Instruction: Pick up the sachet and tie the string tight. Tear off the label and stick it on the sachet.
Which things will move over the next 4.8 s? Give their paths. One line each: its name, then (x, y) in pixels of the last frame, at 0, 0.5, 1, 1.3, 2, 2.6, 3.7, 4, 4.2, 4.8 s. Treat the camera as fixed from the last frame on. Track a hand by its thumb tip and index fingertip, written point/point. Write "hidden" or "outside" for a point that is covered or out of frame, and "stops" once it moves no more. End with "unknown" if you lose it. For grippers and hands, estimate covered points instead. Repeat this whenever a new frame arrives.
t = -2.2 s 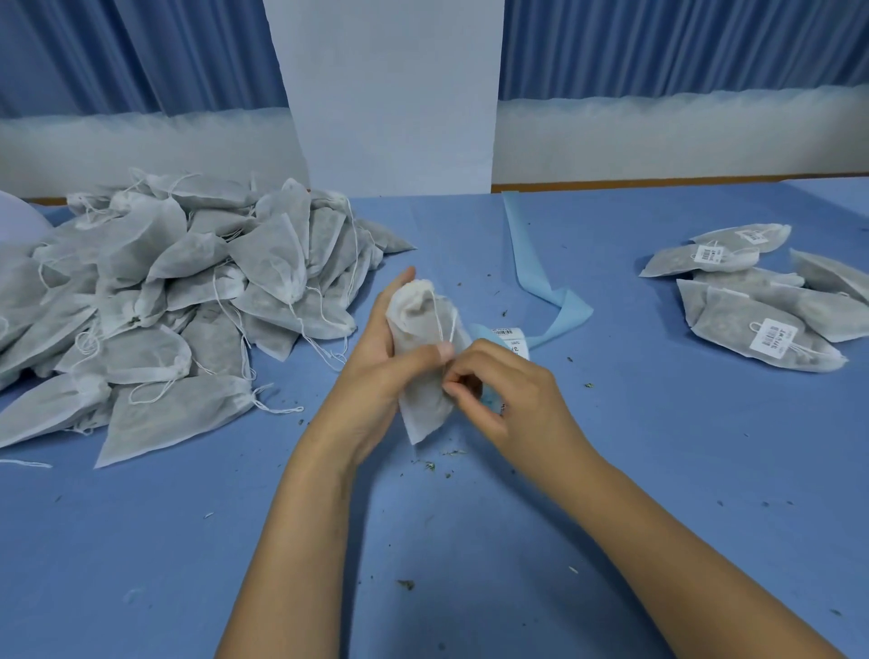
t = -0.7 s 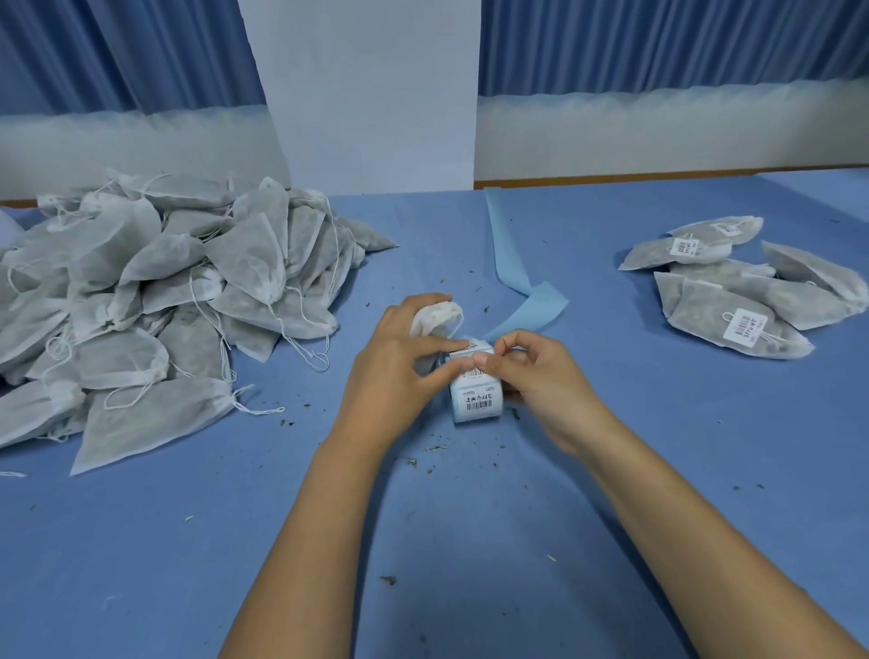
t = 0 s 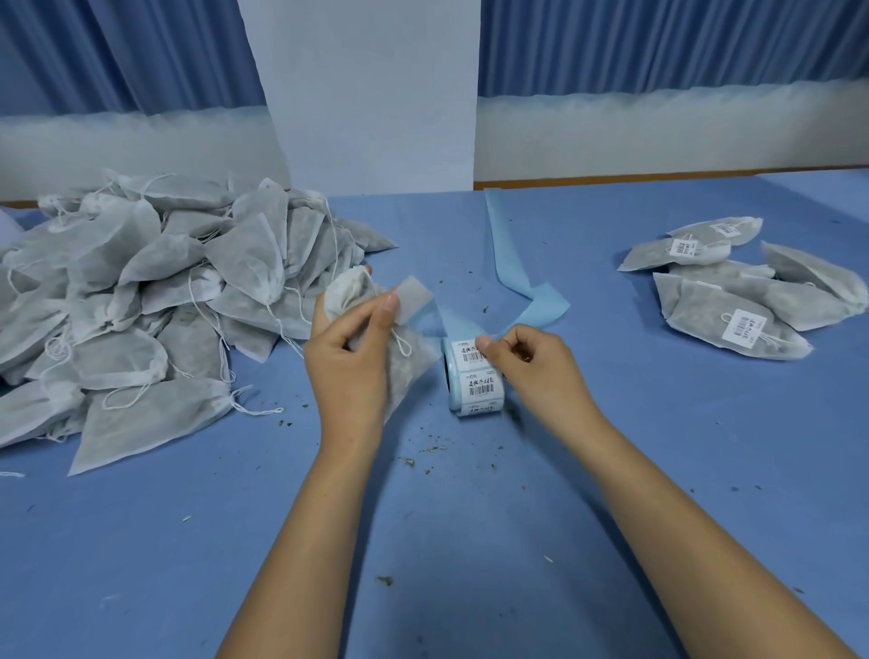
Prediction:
white drawstring sachet: (384, 342) (411, 324) (409, 319) (388, 313) (403, 324) (408, 326) (655, 296) (700, 262) stops
white barcode label: (411, 298) (479, 332) (470, 335) (490, 322) (429, 323) (422, 330) (660, 290) (710, 246) stops
left hand: (389, 299)/(396, 292) (457, 331)/(456, 314) (461, 335)/(454, 309) (450, 335)/(429, 287) (434, 342)/(422, 265) (417, 312)/(350, 230) (677, 280)/(634, 271) (688, 289)/(662, 287) (546, 243)/(556, 259) (470, 319)/(456, 310)
right hand: (478, 337)/(503, 366) (491, 302)/(481, 344) (484, 335)/(478, 346) (500, 325)/(488, 329) (418, 323)/(433, 327) (417, 304)/(430, 309) (712, 304)/(706, 308) (721, 348)/(738, 340) (590, 364)/(579, 341) (490, 282)/(475, 279)

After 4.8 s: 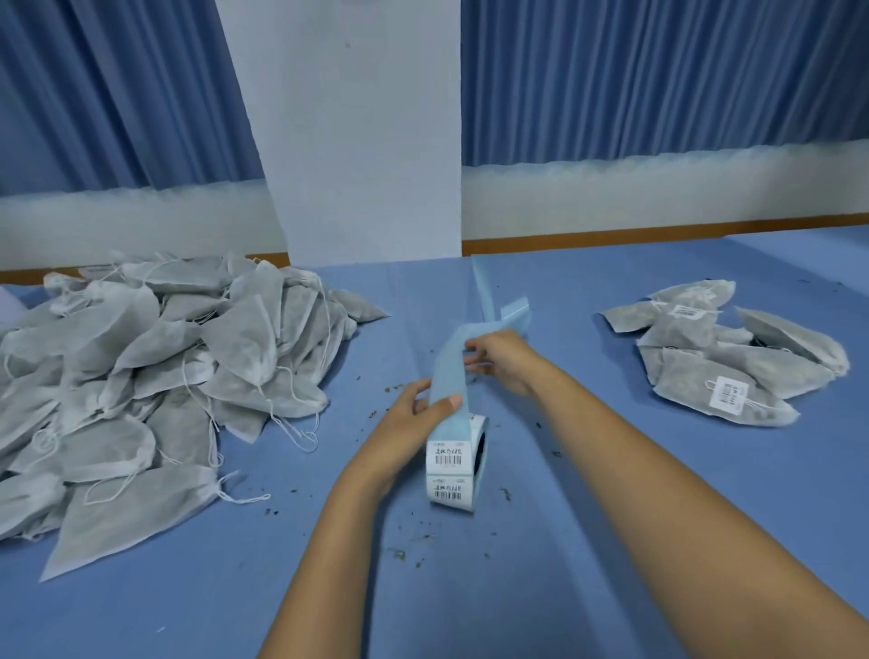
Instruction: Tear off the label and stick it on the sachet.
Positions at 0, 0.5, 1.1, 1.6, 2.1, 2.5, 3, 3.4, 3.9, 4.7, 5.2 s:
white drawstring sachet: (242, 340) (242, 340) (242, 340) (242, 340) (242, 340) (238, 346) (275, 357) (312, 429) (389, 430) (361, 465) (352, 469)
roll of barcode labels on blue backing: (456, 462) (459, 452) (463, 449) (460, 439) (446, 433) (452, 443) (435, 452) stops
left hand: (458, 396)/(444, 386) (461, 397)/(453, 386) (462, 395)/(451, 376) (444, 392)/(425, 354) (395, 374)/(384, 337) (293, 423)/(295, 401) (373, 374)/(386, 370) (353, 368)/(380, 331) (387, 360)/(390, 352) (404, 382)/(408, 386) (394, 380)/(395, 388)
right hand: (478, 354)/(463, 350) (503, 324)/(496, 328) (491, 302)/(488, 309) (482, 378)/(475, 386) (437, 413)/(451, 395) (444, 449)/(444, 434) (470, 385)/(494, 404) (373, 394)/(366, 374) (404, 341)/(398, 340) (390, 386)/(394, 360) (464, 365)/(458, 349)

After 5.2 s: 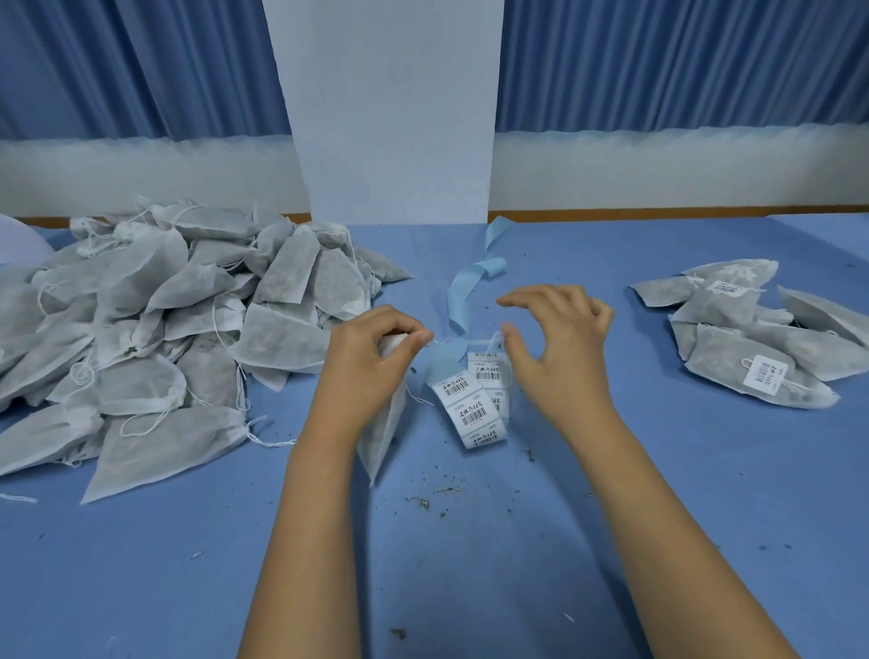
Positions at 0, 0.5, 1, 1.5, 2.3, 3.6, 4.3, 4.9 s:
white drawstring sachet: (383, 419) (386, 433) (396, 421) (411, 414) (420, 421) (410, 436) (400, 431) (385, 371)
left hand: (427, 334)/(429, 342) (443, 343)/(450, 355) (444, 339)/(453, 324) (450, 325)/(455, 328) (464, 329)/(470, 333) (463, 327)/(474, 325) (434, 319)/(442, 314) (354, 310)/(373, 266)
right hand: (501, 323)/(495, 307) (502, 315)/(495, 316) (461, 334)/(456, 340) (465, 338)/(467, 344) (462, 332)/(469, 336) (476, 324)/(471, 330) (511, 318)/(506, 322) (428, 359)/(425, 362)

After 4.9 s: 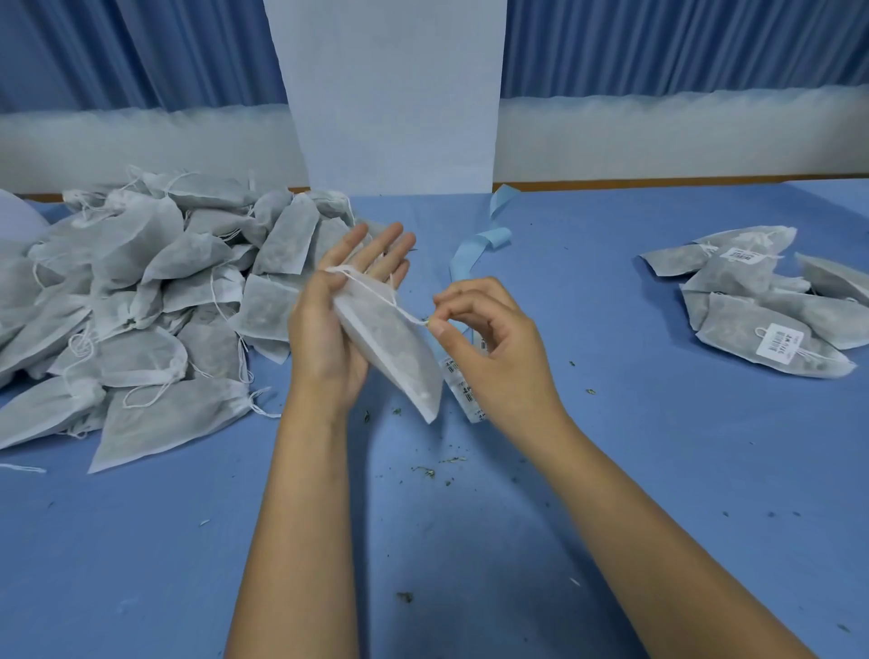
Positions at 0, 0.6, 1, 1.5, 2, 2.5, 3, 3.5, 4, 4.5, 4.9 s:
white drawstring sachet: (388, 340) (447, 282) (401, 279) (437, 314) (430, 397) (495, 338) (499, 332) (418, 272) (457, 269) (480, 294) (446, 267)
roll of barcode labels on blue backing: (468, 383) (468, 383) (481, 375) (482, 377) (487, 395) (487, 395) (487, 395) (480, 376) (490, 350) (491, 359) (484, 355)
white barcode label: hidden hidden hidden hidden hidden hidden hidden (448, 365) (475, 312) (483, 322) (451, 300)
left hand: (355, 277)/(374, 231) (423, 277)/(370, 233) (383, 281)/(372, 263) (408, 270)/(401, 243) (414, 262)/(422, 252) (476, 298)/(478, 289) (492, 318)/(495, 308) (410, 277)/(411, 253) (437, 302)/(455, 293) (484, 321)/(486, 312) (429, 292)/(447, 294)
right hand: (433, 327)/(429, 330) (455, 313)/(455, 314) (454, 374)/(463, 359) (472, 360)/(469, 324) (448, 331)/(452, 321) (522, 287)/(526, 325) (528, 290)/(517, 296) (448, 379)/(471, 365) (495, 327)/(499, 310) (492, 328)/(494, 314) (485, 332)/(491, 319)

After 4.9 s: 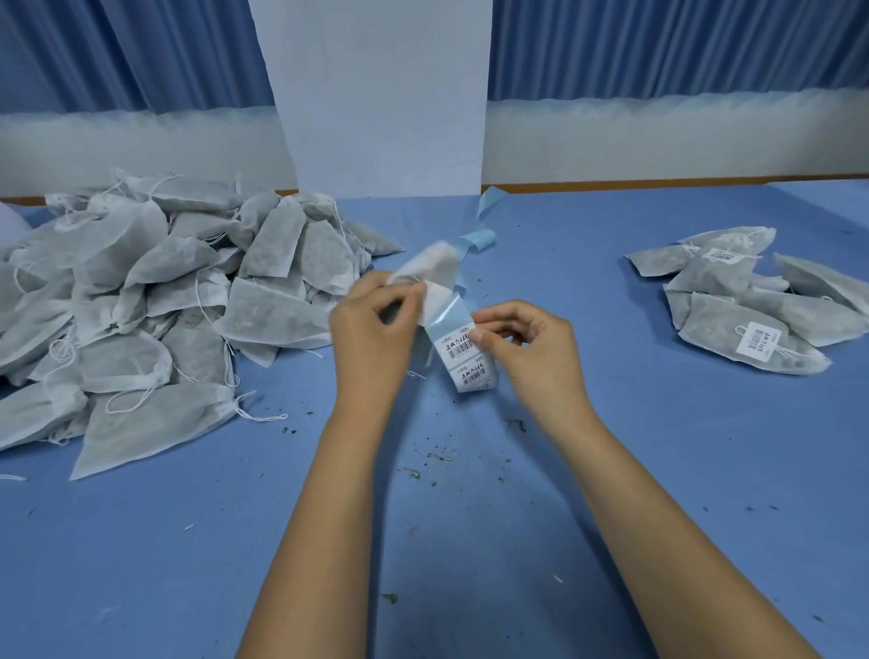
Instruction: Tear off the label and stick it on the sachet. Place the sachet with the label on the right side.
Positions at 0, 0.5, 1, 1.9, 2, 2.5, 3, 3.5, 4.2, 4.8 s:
white drawstring sachet: (429, 269) (478, 277) (409, 265) (481, 293) (482, 297) (484, 301) (591, 309) (766, 283) stops
white drawstring sachet: (273, 314) (273, 314) (273, 314) (273, 314) (273, 314) (273, 314) (273, 314) (273, 314) (262, 314) (398, 321)
roll of barcode labels on blue backing: (467, 356) (466, 380) stops
white barcode label: (434, 302) (482, 310) (508, 288) (485, 297) (485, 300) (485, 296) (583, 292) (775, 266) stops
left hand: (413, 294)/(431, 296) (467, 296)/(469, 289) (405, 272)/(408, 241) (486, 305)/(483, 254) (481, 301)/(483, 255) (479, 291)/(481, 250) (589, 293)/(585, 254) (724, 319)/(685, 292) (328, 326)/(339, 299) (390, 289)/(385, 298)
right hand: (469, 333)/(474, 320) (484, 294)/(467, 331) (522, 289)/(513, 306) (485, 301)/(488, 313) (481, 303)/(491, 324) (487, 287)/(509, 288) (607, 297)/(606, 294) (784, 297)/(758, 296) (475, 320)/(473, 317) (455, 327)/(445, 325)

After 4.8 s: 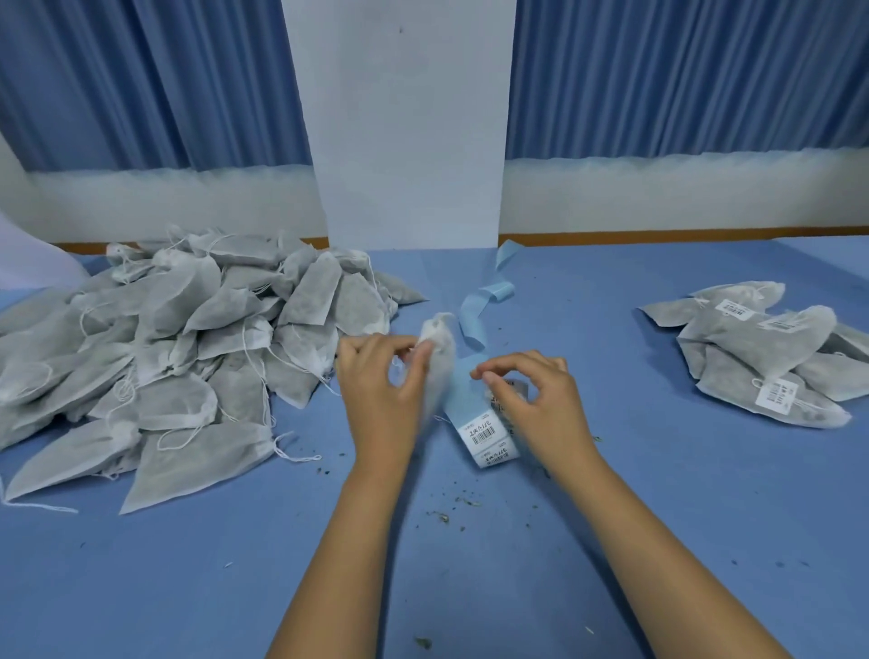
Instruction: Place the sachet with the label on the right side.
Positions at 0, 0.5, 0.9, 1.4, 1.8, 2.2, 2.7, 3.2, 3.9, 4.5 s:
white drawstring sachet: (432, 370) (462, 390) (443, 389) (427, 418) (414, 443) (426, 460) (431, 456) (432, 451) (431, 454) (400, 438)
left hand: (425, 340)/(419, 347) (463, 375)/(460, 367) (440, 364)/(464, 357) (424, 366)/(439, 378) (443, 371)/(468, 379) (460, 394)/(473, 383) (472, 376)/(476, 373) (461, 364)/(462, 372) (474, 376)/(486, 385) (420, 371)/(420, 379)
right hand: (483, 376)/(474, 373) (485, 372)/(483, 335) (495, 364)/(482, 363) (503, 362)/(494, 362) (515, 357)/(509, 360) (477, 379)/(473, 388) (482, 373)/(477, 380) (470, 382)/(468, 390) (497, 370)/(495, 379) (518, 360)/(512, 367)

